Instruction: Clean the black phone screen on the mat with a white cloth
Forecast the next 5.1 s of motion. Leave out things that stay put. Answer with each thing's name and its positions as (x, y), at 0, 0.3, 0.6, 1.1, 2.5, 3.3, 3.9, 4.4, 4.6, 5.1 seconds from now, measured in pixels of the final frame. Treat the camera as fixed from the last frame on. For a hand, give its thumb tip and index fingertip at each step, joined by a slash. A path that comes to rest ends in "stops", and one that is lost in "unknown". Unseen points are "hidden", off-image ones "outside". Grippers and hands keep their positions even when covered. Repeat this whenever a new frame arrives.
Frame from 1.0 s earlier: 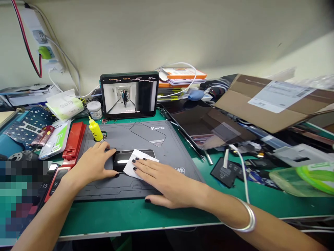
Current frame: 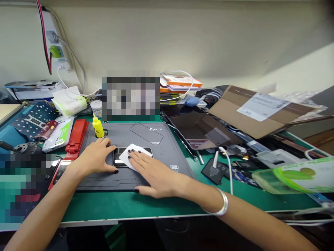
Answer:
white cleaning cloth: (133, 156) (121, 156) (119, 158) (124, 152) (121, 152) (123, 159) (123, 158) (124, 153) (121, 157) (119, 157)
right hand: (135, 195)/(128, 162) (122, 191)/(115, 159) (121, 198)/(113, 162) (125, 192)/(117, 158) (122, 188)/(118, 160) (130, 194)/(119, 163) (132, 189)/(120, 162) (127, 184)/(119, 160) (126, 185)/(118, 161) (127, 195)/(116, 165)

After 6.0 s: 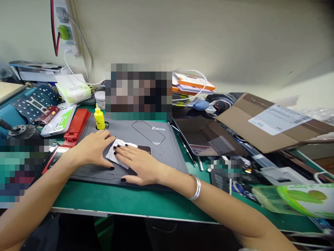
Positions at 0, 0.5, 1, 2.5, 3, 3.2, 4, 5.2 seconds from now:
white cleaning cloth: (120, 151) (122, 149) (121, 151) (141, 151) (140, 152) (139, 153) (144, 148) (140, 151)
left hand: (111, 165)/(114, 143) (111, 163)/(114, 142) (111, 158)/(113, 144) stops
right hand: (120, 182)/(114, 157) (120, 181)/(116, 155) (122, 185)/(115, 158) (142, 181)/(134, 157) (142, 186)/(135, 157) (142, 183)/(135, 157) (143, 177)/(137, 150) (142, 181)/(136, 156)

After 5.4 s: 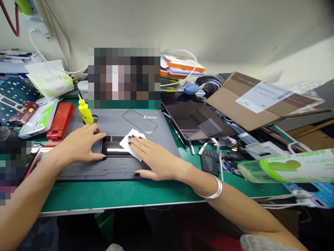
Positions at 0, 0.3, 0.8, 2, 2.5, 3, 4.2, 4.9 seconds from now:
white cleaning cloth: (133, 143) (134, 140) (133, 144) (127, 148) (133, 142) (131, 142) (129, 146) (128, 148)
right hand: (135, 174)/(128, 148) (136, 169)/(130, 146) (135, 177)/(128, 149) (134, 182)/(125, 152) (134, 177)/(126, 149) (133, 177)/(125, 150) (133, 174)/(125, 150) (133, 179)/(124, 153)

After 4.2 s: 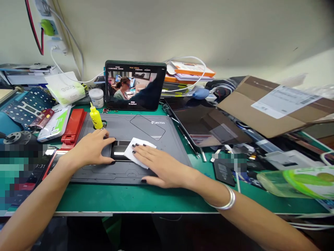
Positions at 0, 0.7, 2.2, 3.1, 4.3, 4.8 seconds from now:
white cleaning cloth: (138, 151) (136, 152) (136, 153) (139, 149) (116, 148) (122, 146)
left hand: (112, 159)/(114, 142) (112, 159)/(114, 141) (112, 158)/(114, 141) (111, 158)/(114, 141) (111, 163)/(114, 135) (112, 164)/(114, 134)
right hand: (142, 179)/(133, 155) (142, 184)/(132, 157) (142, 185)/(131, 159) (142, 180)/(133, 155) (114, 188)/(109, 152) (125, 182)/(121, 151)

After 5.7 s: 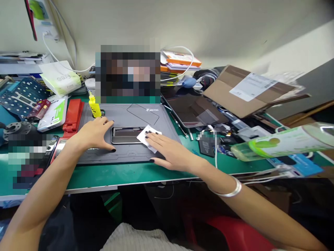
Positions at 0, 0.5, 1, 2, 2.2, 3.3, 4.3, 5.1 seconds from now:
white cleaning cloth: (148, 137) (161, 147) stops
clear glass screen protector: (142, 115) (142, 115) (142, 114) (144, 113) (144, 112) (133, 133) stops
left hand: (114, 147)/(113, 125) (114, 147)/(113, 124) (114, 147)/(113, 124) (114, 146)/(113, 124) (113, 146)/(113, 124) (118, 147)/(114, 122) (117, 144)/(116, 130) (117, 143)/(117, 130)
right hand: (151, 159)/(145, 140) (154, 122)/(154, 113) (152, 122)/(153, 112) (151, 121)/(152, 112) (150, 122)/(152, 110) (151, 140)/(144, 127) (147, 140)/(141, 133) (147, 141)/(140, 136)

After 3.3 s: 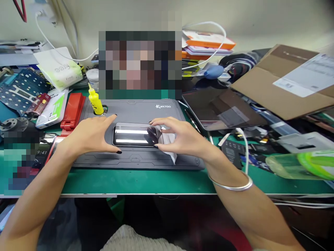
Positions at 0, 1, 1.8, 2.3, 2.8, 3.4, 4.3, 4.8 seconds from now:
left hand: (119, 149)/(116, 119) (118, 145)/(118, 129) (119, 144)/(120, 129) (118, 144)/(118, 129) (116, 145)/(117, 129) (116, 145)/(117, 131) (117, 145)/(117, 131) (115, 143)/(116, 128)
right hand: (158, 143)/(151, 128) (154, 143)/(146, 134) (154, 143)/(145, 138) (152, 143)/(145, 138) (152, 142)/(146, 137) (154, 142)/(148, 136) (152, 142)/(146, 136) (151, 143)/(144, 136)

